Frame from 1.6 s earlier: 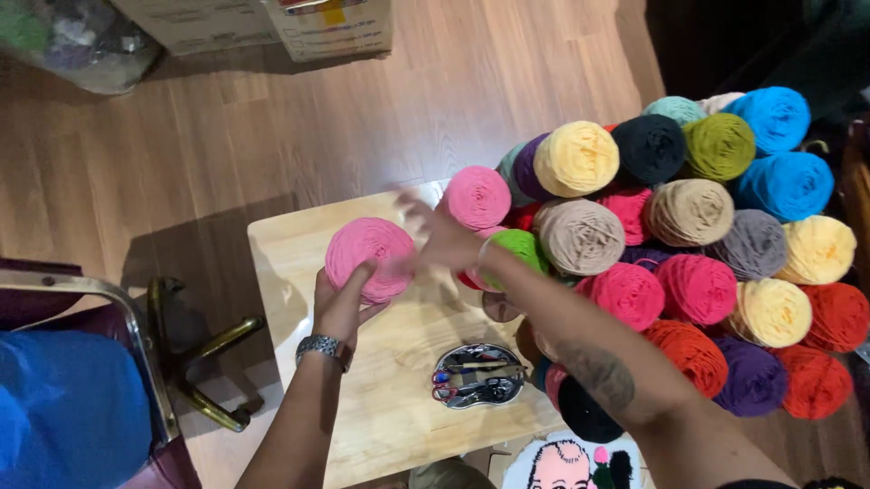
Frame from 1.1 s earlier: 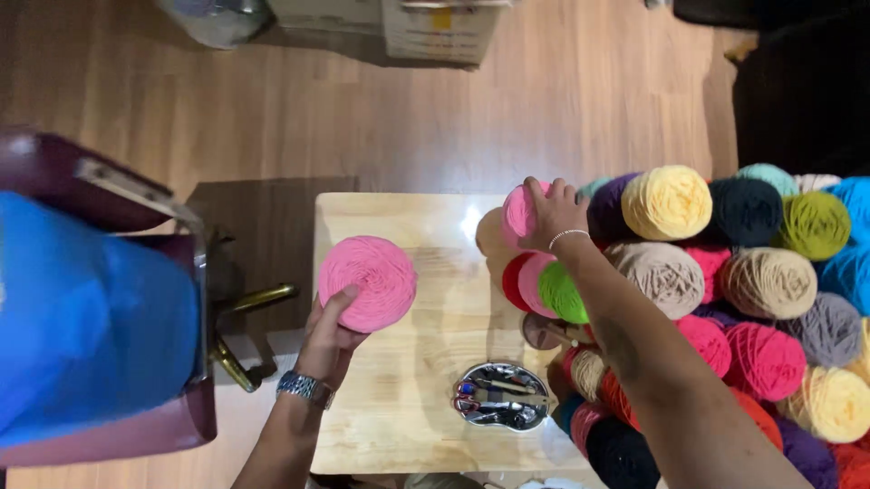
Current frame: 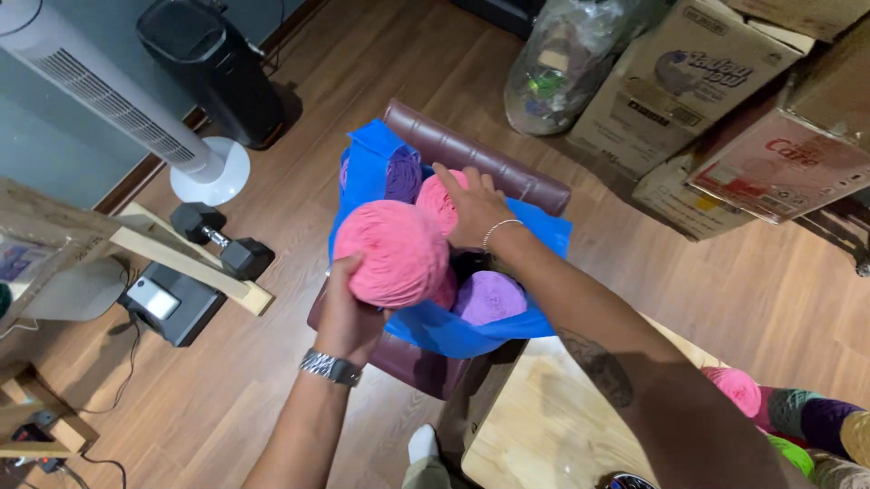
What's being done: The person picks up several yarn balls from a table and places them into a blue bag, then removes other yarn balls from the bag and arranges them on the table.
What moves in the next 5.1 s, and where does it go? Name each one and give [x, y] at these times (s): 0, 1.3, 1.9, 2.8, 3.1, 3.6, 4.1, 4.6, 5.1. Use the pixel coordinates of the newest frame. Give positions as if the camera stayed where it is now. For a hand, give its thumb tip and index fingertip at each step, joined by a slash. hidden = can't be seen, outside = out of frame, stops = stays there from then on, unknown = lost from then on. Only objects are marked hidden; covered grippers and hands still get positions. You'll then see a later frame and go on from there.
pink yarn ball: [390, 253] [515, 239] [519, 225] [521, 236] stops
pink yarn ball: [728, 435] [728, 435] [728, 435] [728, 435] [728, 435] [728, 435] [728, 435] [738, 430] [659, 387]
lime green yarn ball: [762, 465] [762, 465] [762, 465] [762, 465] [748, 456] [759, 465] [738, 457] [622, 386] [612, 401]
blue bag: [442, 265] [437, 245] [432, 236] [448, 278] stops
left hand: [353, 252]/[378, 237] [519, 237]/[516, 246] [525, 227]/[494, 246] [709, 413]/[691, 392] [682, 441]/[660, 420] outside/[761, 444] [759, 457]/[728, 431] [634, 387]/[617, 362] [692, 388]/[671, 374]
right hand: [444, 241]/[438, 165] [561, 216]/[541, 212] [586, 204]/[568, 194] [725, 459]/[734, 451] outside/[780, 429] outside outside [745, 461]/[773, 413] [734, 425]/[760, 416]

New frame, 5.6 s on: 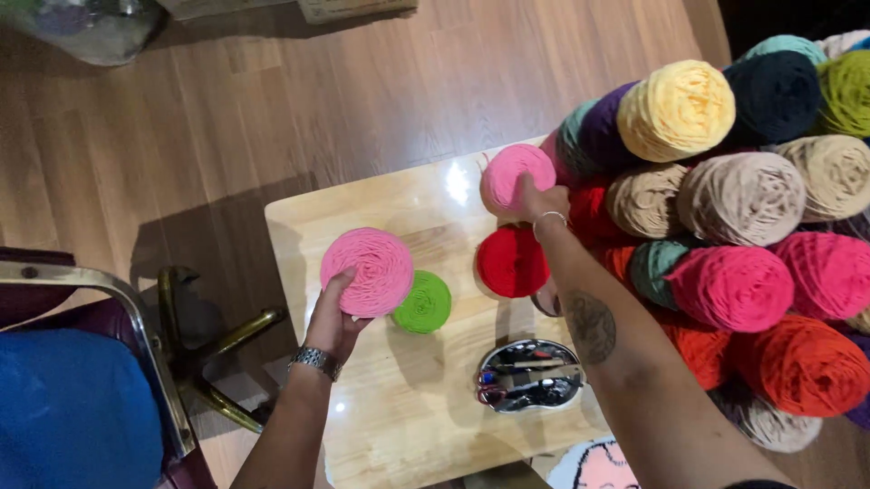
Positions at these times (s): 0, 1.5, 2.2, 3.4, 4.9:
pink yarn ball: [367, 272] outside outside outside outside
pink yarn ball: [518, 179] outside outside outside outside
blue bag: [75, 407] [75, 407] [75, 407] outside outside
left hand: [347, 270]/[361, 261] outside outside outside outside/[54, 467]
right hand: [520, 177]/[552, 193] outside outside outside [475, 310]/[500, 255]

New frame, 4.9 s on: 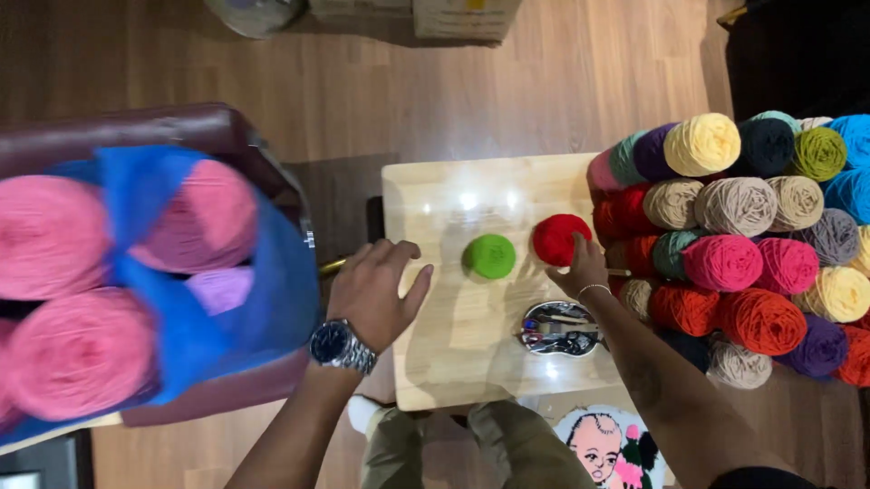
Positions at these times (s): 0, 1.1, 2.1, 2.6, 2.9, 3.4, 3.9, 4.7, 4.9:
red yarn ball: [560, 239] [146, 167] [120, 338] [142, 324] [123, 326] [117, 324] [162, 291] [182, 292] [116, 307]
blue bag: [143, 285] [143, 285] [143, 285] [143, 285] [143, 285] [169, 270] [163, 271] [174, 267] [162, 275]
left hand: [427, 270]/[413, 256] [276, 310]/[214, 291] [139, 383]/[123, 372] [173, 346]/[120, 331] [175, 380]/[108, 328] [218, 357]/[206, 265] [250, 310]/[232, 238] [247, 314]/[231, 249] [196, 336]/[169, 285]
right hand: [549, 273]/[575, 234] [237, 155]/[190, 123] [128, 344]/[172, 251] [145, 342]/[193, 234] [144, 356]/[169, 226] [287, 303]/[299, 280] [281, 283]/[276, 282] [289, 263]/[288, 271] [239, 234]/[270, 220]

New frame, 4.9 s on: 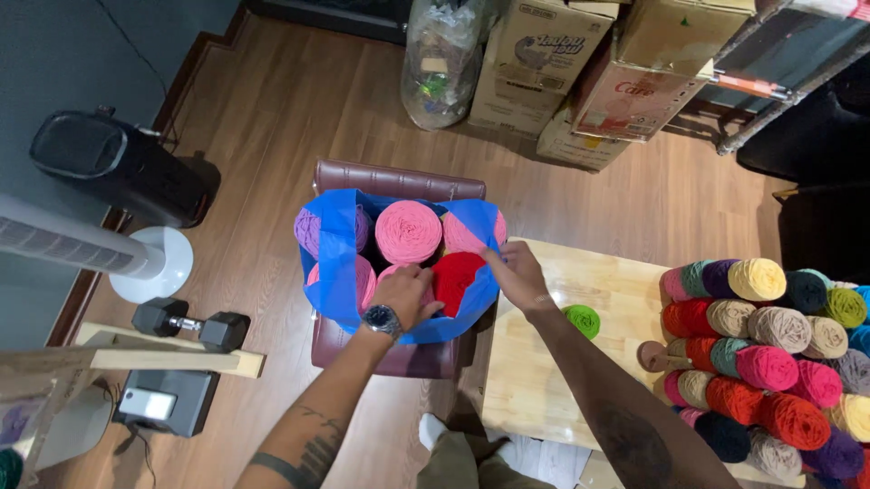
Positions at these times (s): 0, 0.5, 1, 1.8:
blue bag: [400, 266] [399, 262] [418, 258] [415, 264]
left hand: [439, 308]/[429, 272] [413, 265]/[374, 238] [341, 218]/[333, 230] [410, 270]/[411, 250]
right hand: [489, 252]/[502, 250] [482, 232]/[481, 234] [491, 214]/[508, 201] [390, 246]/[393, 256]

